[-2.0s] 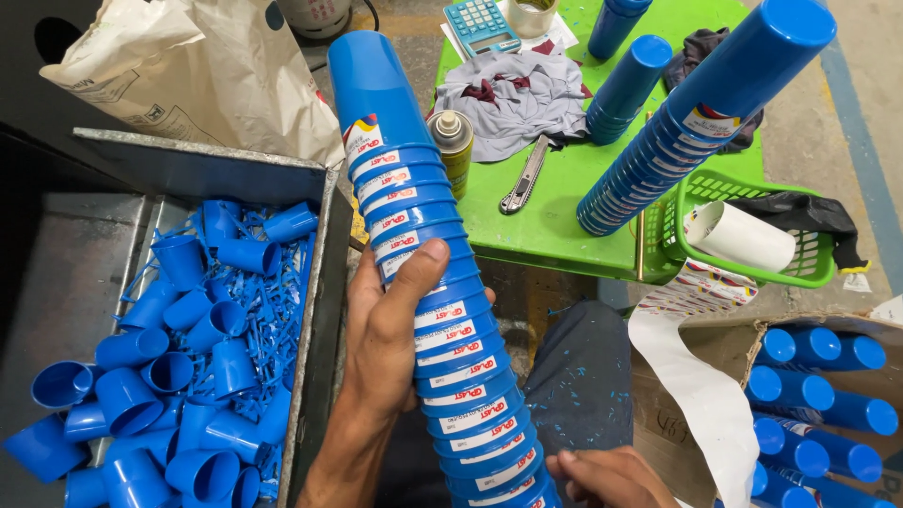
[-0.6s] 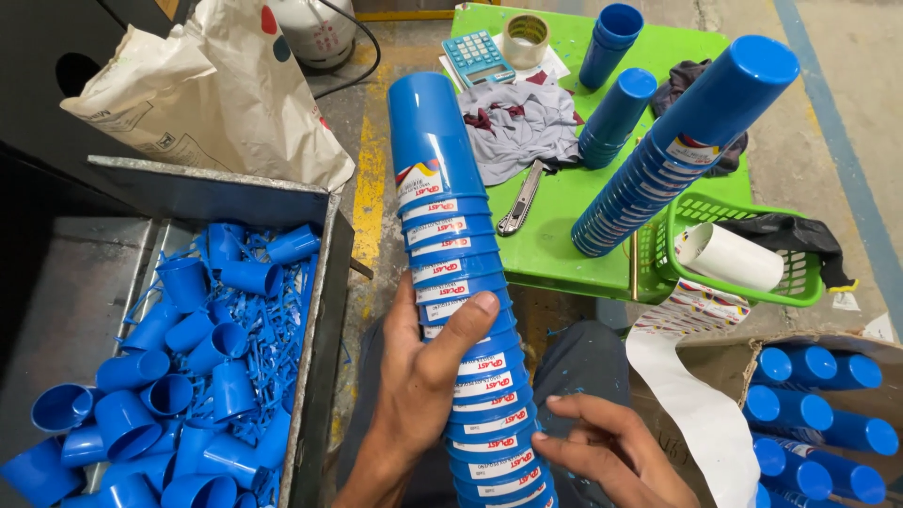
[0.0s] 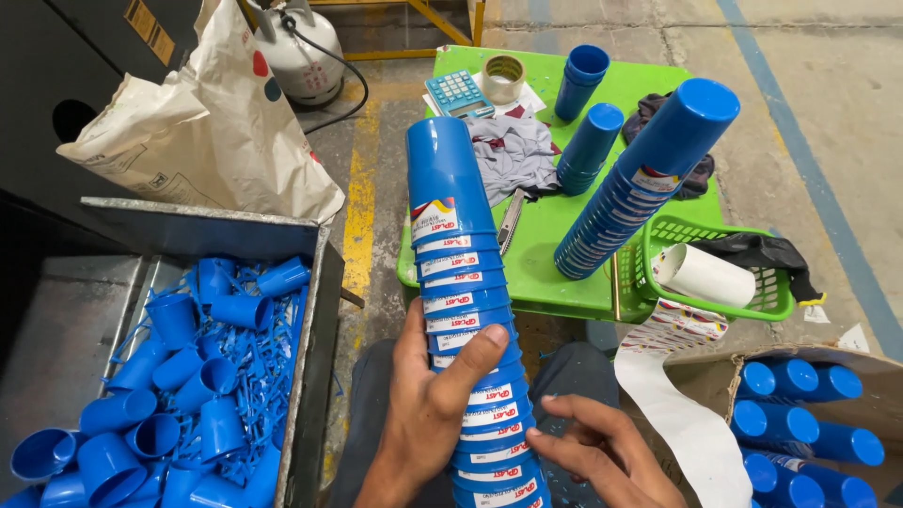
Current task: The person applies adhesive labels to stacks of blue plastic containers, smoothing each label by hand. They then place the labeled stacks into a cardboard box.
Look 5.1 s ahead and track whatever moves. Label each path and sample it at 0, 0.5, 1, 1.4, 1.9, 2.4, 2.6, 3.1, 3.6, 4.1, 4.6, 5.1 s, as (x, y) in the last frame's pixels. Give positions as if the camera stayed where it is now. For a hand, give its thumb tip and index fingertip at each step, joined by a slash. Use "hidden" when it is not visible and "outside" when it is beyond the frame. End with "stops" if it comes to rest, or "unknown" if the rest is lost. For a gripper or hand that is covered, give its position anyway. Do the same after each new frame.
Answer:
tall stack of labeled blue cups: (470, 317) (483, 315) (487, 313) (497, 318) (506, 331) (518, 335) (523, 335) (533, 334) (531, 335) (467, 214) (548, 184) (533, 177)
left hand: (494, 334)/(474, 297) (499, 333)/(488, 296) (492, 329)/(487, 292) (506, 341)/(499, 307) (521, 368)/(506, 329) (528, 387)/(509, 348) (531, 392)/(508, 350) (543, 398)/(514, 353) (537, 404)/(503, 358) (538, 273)/(487, 198) (575, 244)/(551, 165) (567, 220)/(531, 145)
right hand: (548, 481)/(522, 443) (547, 469)/(531, 413) (529, 473)/(538, 377) (522, 467)/(537, 380) (523, 468)/(542, 384) (542, 447)/(547, 381) (568, 426)/(557, 382) (561, 429)/(583, 344) (590, 403)/(571, 365) (678, 412)/(693, 392) (674, 368)/(692, 332) (644, 213)/(729, 160)

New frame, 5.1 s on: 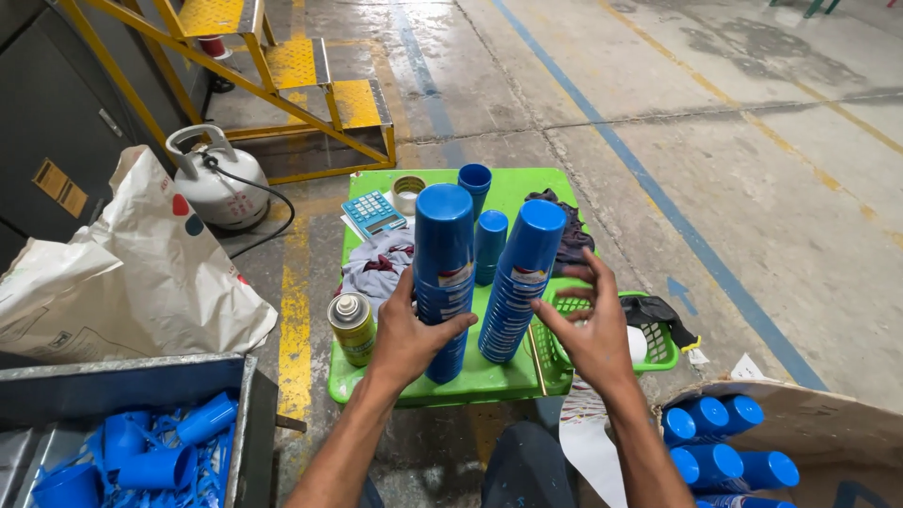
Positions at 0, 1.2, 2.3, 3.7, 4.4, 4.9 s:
tall stack of labeled blue cups: (444, 282) (448, 278) (448, 278) (448, 278) (451, 309) (453, 282)
tall stack of labeled blue cups: (521, 282) (559, 500) outside (536, 293) stops
short stack of blue cups: hidden hidden hidden (716, 442) (454, 223) hidden
left hand: (475, 320)/(434, 260) (577, 476)/(555, 468) (580, 497)/(553, 489) (529, 348)/(503, 332) (472, 296)/(417, 228) (449, 450)/(413, 396)
right hand: (535, 304)/(588, 252) (557, 436)/(551, 420) (551, 447)/(559, 444) (671, 485)/(678, 448) (420, 258)/(469, 224) (424, 262)/(449, 237)

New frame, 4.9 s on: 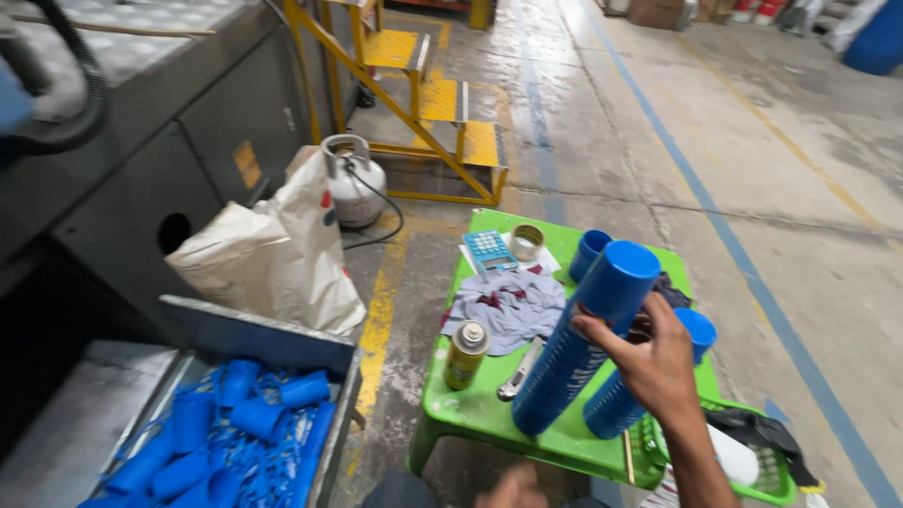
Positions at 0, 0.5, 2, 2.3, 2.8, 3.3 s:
tall stack of labeled blue cups: (578, 341) (564, 384) (469, 466) (530, 417) (592, 422) (573, 425)
left hand: (544, 500)/(516, 436) outside (469, 408)/(507, 377) (636, 459)/(549, 357) (724, 470)/(623, 355) (689, 503)/(595, 377)
right hand: (580, 321)/(604, 304) (580, 354)/(578, 351) outside outside outside outside

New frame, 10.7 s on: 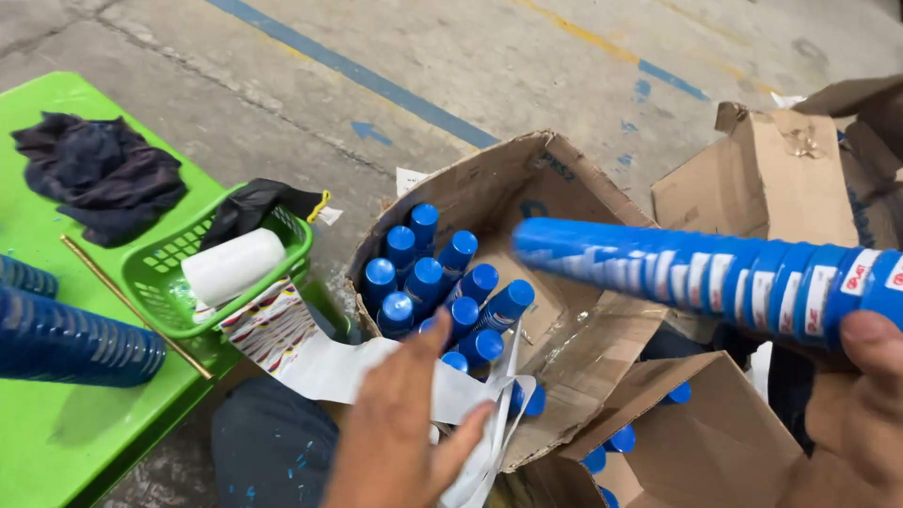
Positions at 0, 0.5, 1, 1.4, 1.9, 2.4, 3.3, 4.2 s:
tall stack of labeled blue cups: (720, 275) (600, 308) (543, 323) (546, 326) (529, 339) (503, 350) (526, 343) (519, 358)
white label backing strip: (339, 370) (370, 401) (330, 433) (377, 401) (342, 407) (337, 408) stops
left hand: (491, 409)/(443, 318) (476, 468)/(475, 437) (445, 493)/(421, 445) (456, 487)/(451, 451) (430, 460)/(409, 414) (479, 484)/(473, 439) (432, 462)/(416, 462) (434, 459)/(421, 460)
right hand: (845, 310)/(879, 322) (601, 294)/(620, 298) (525, 330)/(539, 322) (523, 332)/(537, 329) (538, 349)/(537, 323) (516, 334)/(504, 321) (537, 342)/(546, 323) (515, 363)/(520, 345)

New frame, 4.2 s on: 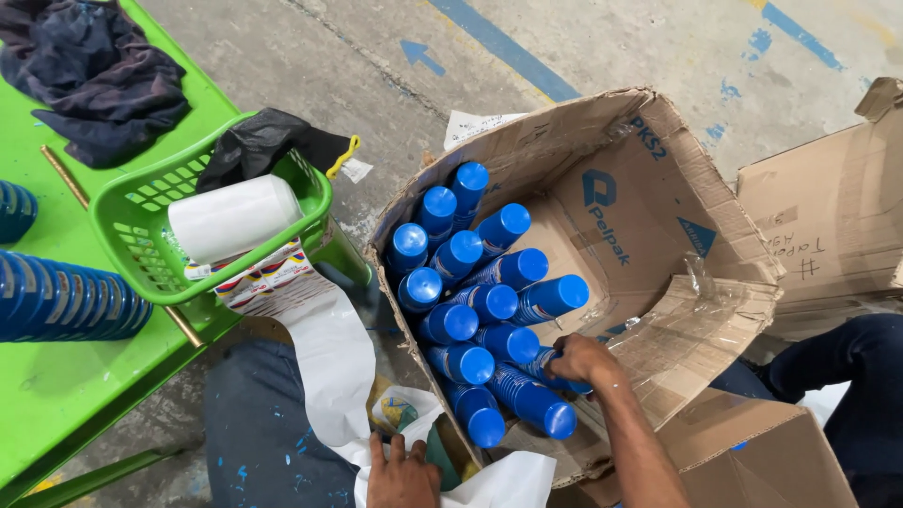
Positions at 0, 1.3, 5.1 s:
tall stack of labeled blue cups: (553, 368) (565, 361) (849, 353)
white label backing strip: (339, 388) (342, 381) (299, 475)
left hand: (437, 464)/(423, 457) (372, 503)/(380, 412) outside/(287, 499)
right hand: (547, 376)/(556, 352) (581, 382)/(590, 327) outside

